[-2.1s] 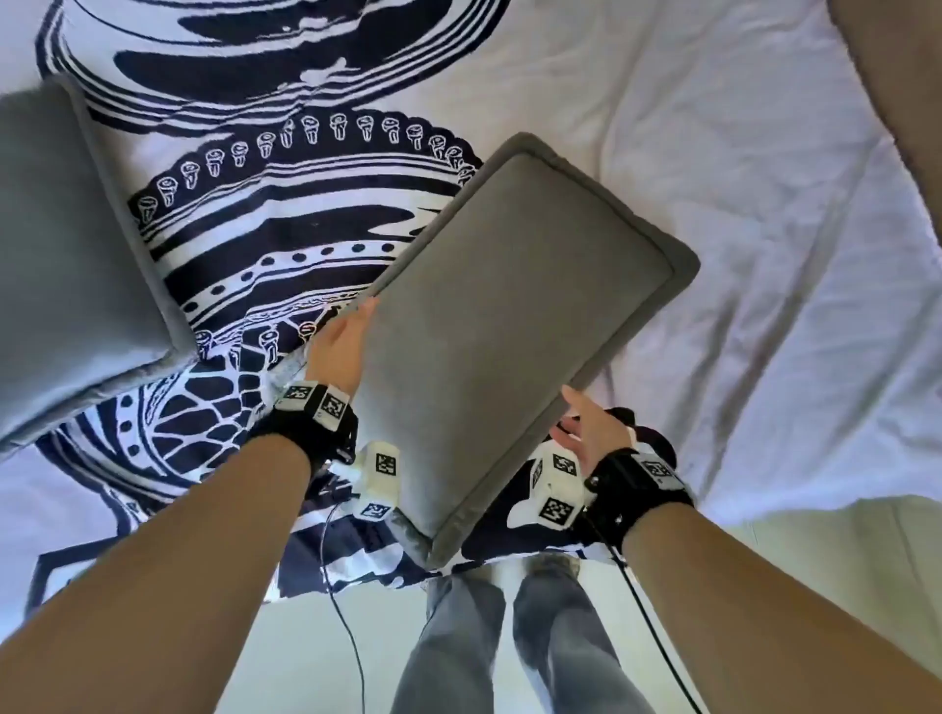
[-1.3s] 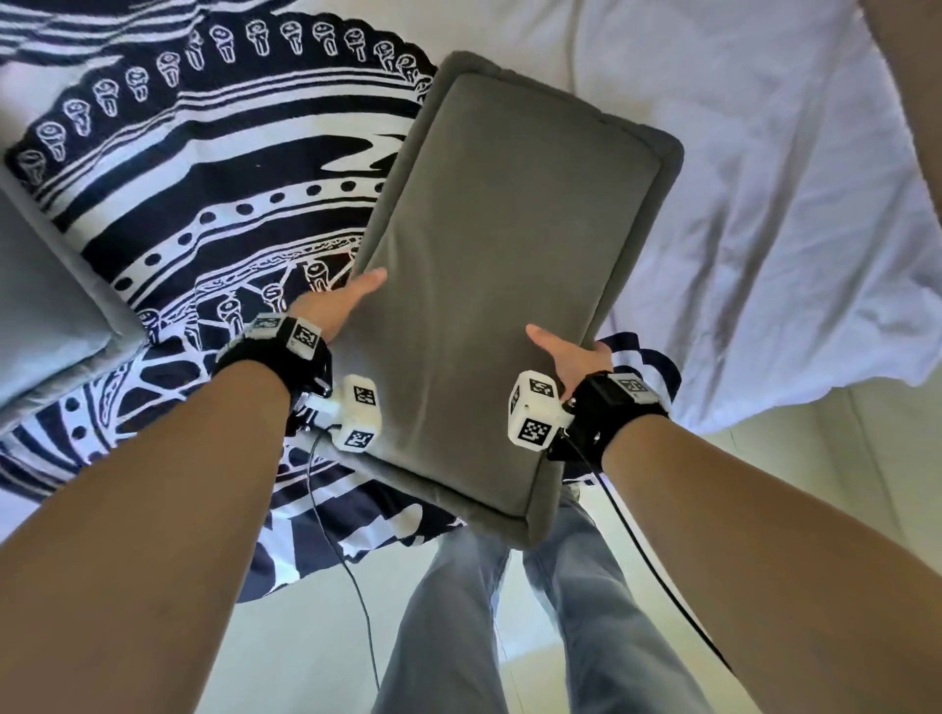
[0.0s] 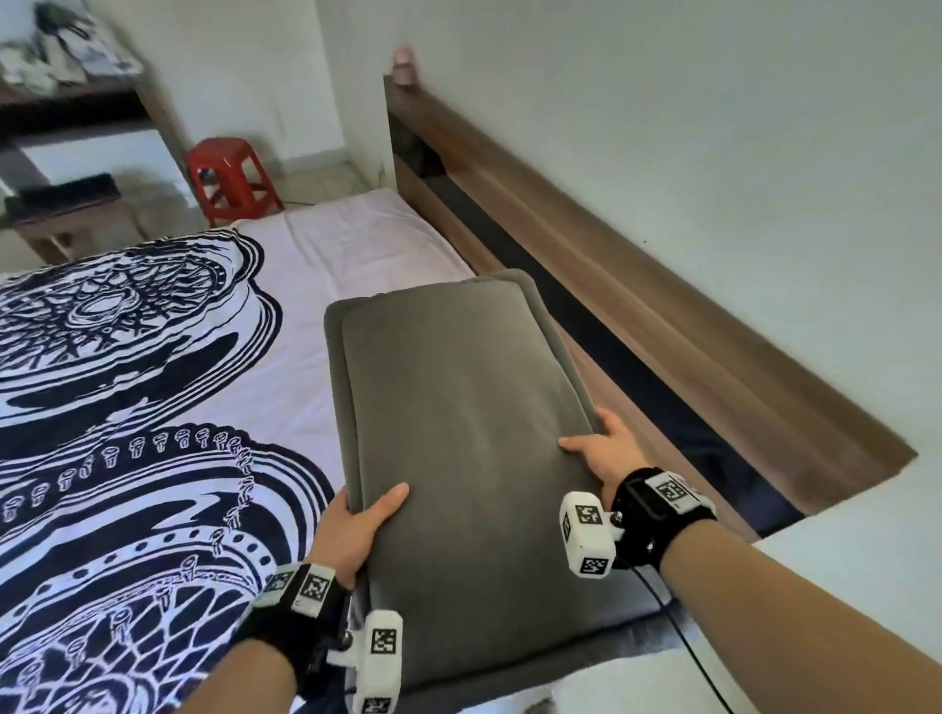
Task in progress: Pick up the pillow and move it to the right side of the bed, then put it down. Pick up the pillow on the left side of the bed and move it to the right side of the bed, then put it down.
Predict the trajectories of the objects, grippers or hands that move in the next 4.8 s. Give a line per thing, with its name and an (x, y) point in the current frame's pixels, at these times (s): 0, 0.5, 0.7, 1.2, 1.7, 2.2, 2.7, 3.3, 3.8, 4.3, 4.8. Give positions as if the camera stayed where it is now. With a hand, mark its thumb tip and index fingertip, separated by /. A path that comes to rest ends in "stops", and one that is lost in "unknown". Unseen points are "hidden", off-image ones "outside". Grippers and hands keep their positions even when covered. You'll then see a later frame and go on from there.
gray rectangular pillow: (471, 471) (502, 447) (510, 440) (529, 434) (530, 427) (524, 411) (528, 407) (501, 390) stops
left hand: (410, 484)/(392, 477) (462, 492)/(446, 469) (470, 485)/(459, 458) (510, 473)/(494, 457) (514, 466)/(498, 453) (532, 495)/(511, 494) (519, 491)/(500, 495) (347, 540)/(319, 534) outside unknown
right hand: (558, 445)/(577, 409) (586, 422)/(600, 391) (585, 420)/(599, 391) (583, 414)/(589, 391) (584, 420)/(585, 398) (588, 444)/(584, 423) (577, 454)/(566, 432) (510, 422)/(501, 402) (11, 587)/(13, 536) outside outside

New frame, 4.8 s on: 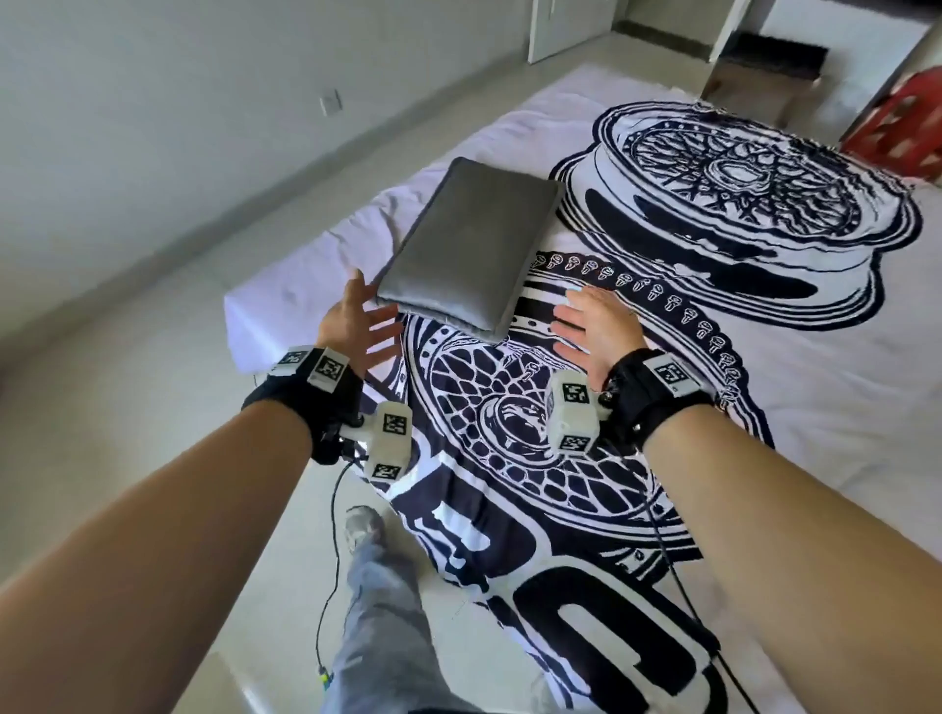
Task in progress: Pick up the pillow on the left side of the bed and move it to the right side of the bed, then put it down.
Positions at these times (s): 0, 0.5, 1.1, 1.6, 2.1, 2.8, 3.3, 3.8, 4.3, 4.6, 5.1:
gray rectangular pillow: (474, 243) (474, 243) (483, 262) (465, 316) (472, 324) (491, 334) (623, 326) (908, 545) outside outside outside
left hand: (366, 267)/(393, 291) (351, 268)/(356, 289) (376, 282)/(380, 282) (354, 360)/(355, 376) (398, 294)/(391, 312) (426, 247)/(422, 251) (550, 206)/(542, 223) outside/(881, 444) outside outside outside
right hand: (564, 292)/(571, 290) (504, 281)/(510, 298) (494, 308)/(492, 309) (486, 396)/(490, 392) (483, 311)/(500, 343) (517, 289)/(540, 322) (684, 312)/(696, 343) outside outside outside outside

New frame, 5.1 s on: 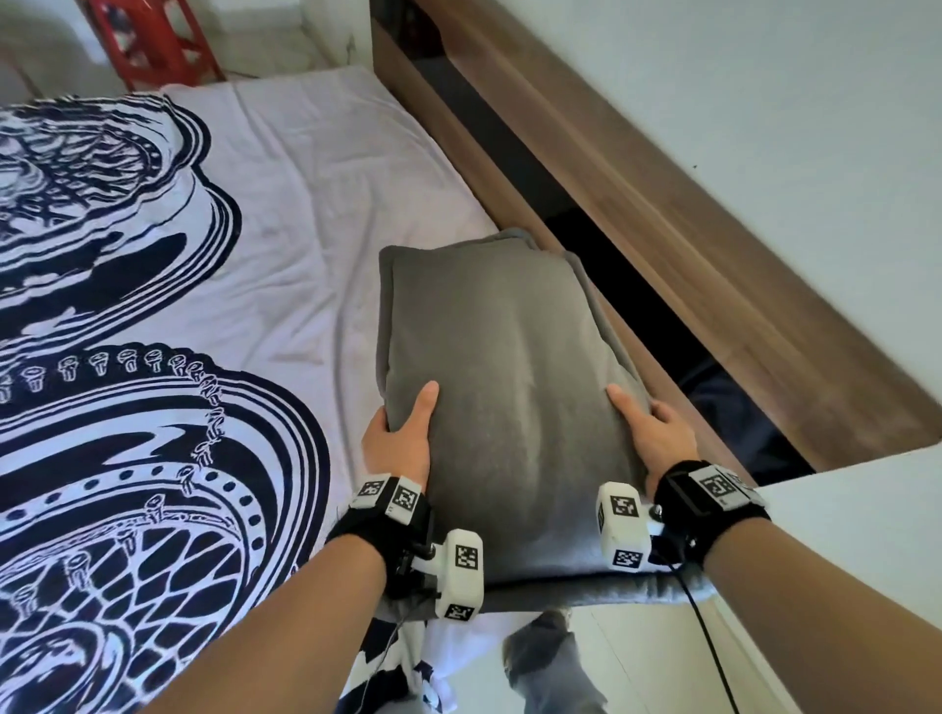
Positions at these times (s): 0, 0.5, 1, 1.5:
gray rectangular pillow: (512, 412) (551, 341) (551, 329) (537, 322)
left hand: (434, 382)/(422, 396) (507, 333)/(500, 350) (520, 341)/(505, 358) (515, 349)/(483, 365)
right hand: (607, 383)/(636, 398) (619, 309)/(627, 322) (609, 318)/(613, 323) (598, 322)/(605, 327)

